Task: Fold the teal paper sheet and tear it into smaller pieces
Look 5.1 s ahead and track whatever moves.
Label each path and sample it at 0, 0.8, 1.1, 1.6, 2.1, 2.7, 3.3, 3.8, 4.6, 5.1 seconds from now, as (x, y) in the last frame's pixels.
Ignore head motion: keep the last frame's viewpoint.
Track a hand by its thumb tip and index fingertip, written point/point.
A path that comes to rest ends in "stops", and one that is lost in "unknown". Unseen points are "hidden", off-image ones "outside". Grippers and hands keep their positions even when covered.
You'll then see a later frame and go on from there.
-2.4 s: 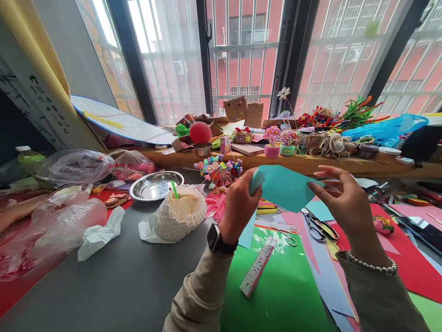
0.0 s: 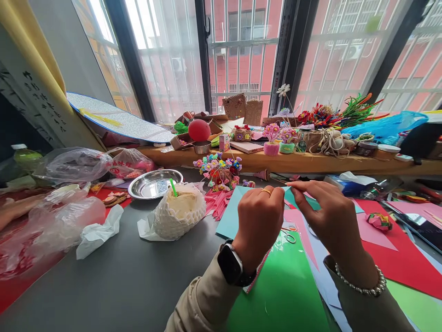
teal paper sheet: (287, 189) (284, 191) (286, 191) (286, 190) (287, 192) (281, 253) (282, 260) (283, 254) (287, 262) (289, 266)
left hand: (279, 195)/(280, 196) (279, 196)/(279, 200) (281, 196)/(279, 201) (281, 195)/(280, 201) (281, 195)/(280, 199) (278, 233)/(279, 233) (280, 238)/(280, 237) (282, 231)/(282, 231) (286, 237)/(284, 235) (290, 241)/(285, 238)
right hand: (295, 192)/(289, 187) (290, 194)/(284, 190) (291, 194)/(285, 192) (291, 194)/(285, 191) (292, 194)/(286, 191) (288, 231)/(285, 237) (288, 235)/(288, 240) (288, 228)/(285, 234) (289, 233)/(287, 237) (293, 237)/(291, 239)

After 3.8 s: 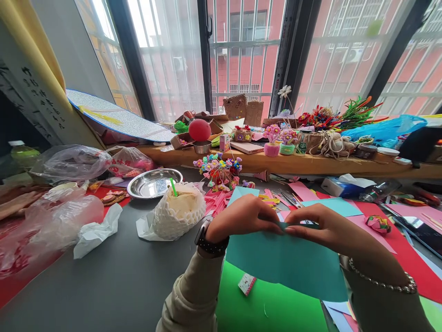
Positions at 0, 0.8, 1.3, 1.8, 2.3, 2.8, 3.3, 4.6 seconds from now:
teal paper sheet: (282, 255) (286, 264) (289, 268) (286, 266) (284, 267) (285, 271) (286, 272) (289, 277)
left hand: (282, 233)/(282, 232) (286, 239)/(283, 237) (290, 242)/(285, 239) (285, 249)/(279, 241) (281, 244)/(275, 239) (284, 247)/(276, 240) (283, 247)/(278, 241) (286, 246)/(277, 239)
right hand: (288, 230)/(285, 236) (290, 235)/(287, 238) (293, 238)/(291, 241) (286, 242)/(289, 243) (285, 242)/(290, 247) (287, 244)/(291, 247) (288, 249)/(288, 253) (289, 247)/(309, 257)

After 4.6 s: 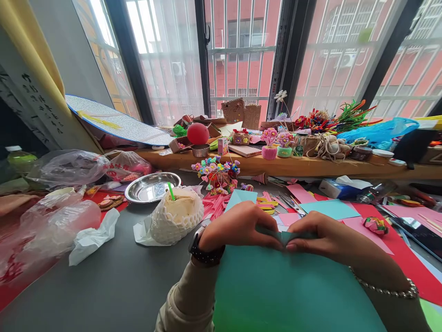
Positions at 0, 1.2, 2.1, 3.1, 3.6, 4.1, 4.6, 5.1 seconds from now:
teal paper sheet: (286, 281) (284, 269) (289, 248) (288, 217) (286, 214) (284, 199) (285, 200) (287, 202)
left hand: (283, 250)/(274, 243) (260, 252)/(244, 239) (253, 209)/(252, 205) (251, 186)/(249, 188) (248, 183)/(247, 185) (271, 184)/(271, 174) (269, 183)/(269, 178) (282, 190)/(280, 183)
right hand: (286, 250)/(305, 260) (304, 251)/(304, 250) (311, 239)/(304, 237) (310, 212)/(302, 211) (308, 209)/(302, 212) (302, 199)/(299, 198) (302, 200)/(297, 201) (306, 203)/(297, 202)

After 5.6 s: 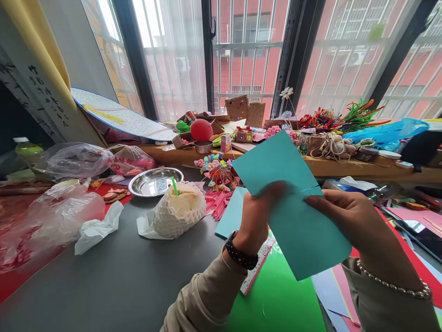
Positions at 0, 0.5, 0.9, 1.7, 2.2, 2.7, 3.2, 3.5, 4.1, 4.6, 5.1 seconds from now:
teal paper sheet: (291, 201) (291, 202) (299, 186) (286, 191) (285, 189) (289, 191) stops
left hand: (284, 186)/(283, 180) (283, 186)/(282, 180) (281, 185)/(287, 184) (265, 189)/(267, 188) (274, 194)/(273, 192) (282, 198)/(284, 198) (282, 199)/(283, 200) (284, 199)/(284, 200) stops
right hand: (308, 200)/(303, 203) (307, 200)/(302, 202) (315, 188)/(309, 188) (317, 185)/(349, 156) (301, 191)/(299, 189) (294, 194)/(290, 190) stops

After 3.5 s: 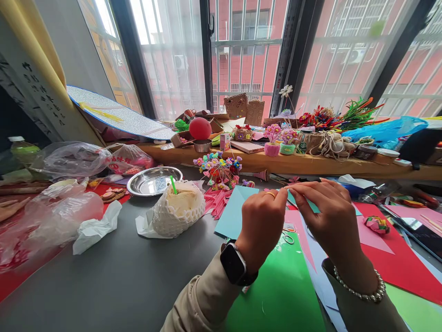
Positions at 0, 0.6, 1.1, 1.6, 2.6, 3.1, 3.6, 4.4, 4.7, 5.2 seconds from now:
teal paper sheet: (289, 190) (289, 190) (289, 190) (290, 191) (282, 215) (276, 234) (277, 248) (280, 253) (280, 255) (285, 265)
left hand: (283, 197)/(284, 198) (284, 197)/(284, 196) (283, 196)/(286, 195) (284, 196)/(285, 196) (277, 206)/(275, 210) (274, 218)/(275, 217) (280, 226)/(281, 226) (283, 239)/(278, 227) (281, 241)/(266, 234) (281, 242)/(270, 236)
right hand: (295, 193)/(289, 191) (295, 193)/(289, 191) (295, 193)/(290, 192) (294, 194)/(289, 192) (289, 205)/(285, 207) (284, 220)/(282, 222) (285, 229)/(286, 236) (288, 233)/(286, 233) (289, 235)/(290, 236) (295, 232)/(297, 237)

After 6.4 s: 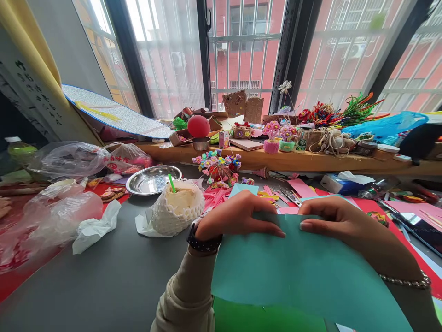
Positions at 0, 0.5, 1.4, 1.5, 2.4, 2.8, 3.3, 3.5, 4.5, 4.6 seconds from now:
teal paper sheet: (289, 262) (290, 261) (285, 248) (286, 250) (290, 258) (292, 261) (291, 217) (290, 212) (281, 179) (282, 177)
left hand: (285, 238)/(273, 233) (287, 239)/(272, 233) (283, 230)/(277, 228) (284, 228)/(279, 227) (286, 239)/(269, 232) (287, 238)/(272, 232) (266, 200)/(257, 170) (268, 195)/(265, 185) (246, 170)/(247, 177) (246, 170)/(247, 178)
right hand: (301, 230)/(301, 231) (300, 228)/(301, 230) (297, 225)/(295, 226) (297, 223)/(295, 225) (299, 226)/(301, 231) (302, 224)/(301, 230) (298, 202)/(296, 205) (300, 197)/(297, 200) (312, 183)/(309, 183) (313, 180)/(310, 181)

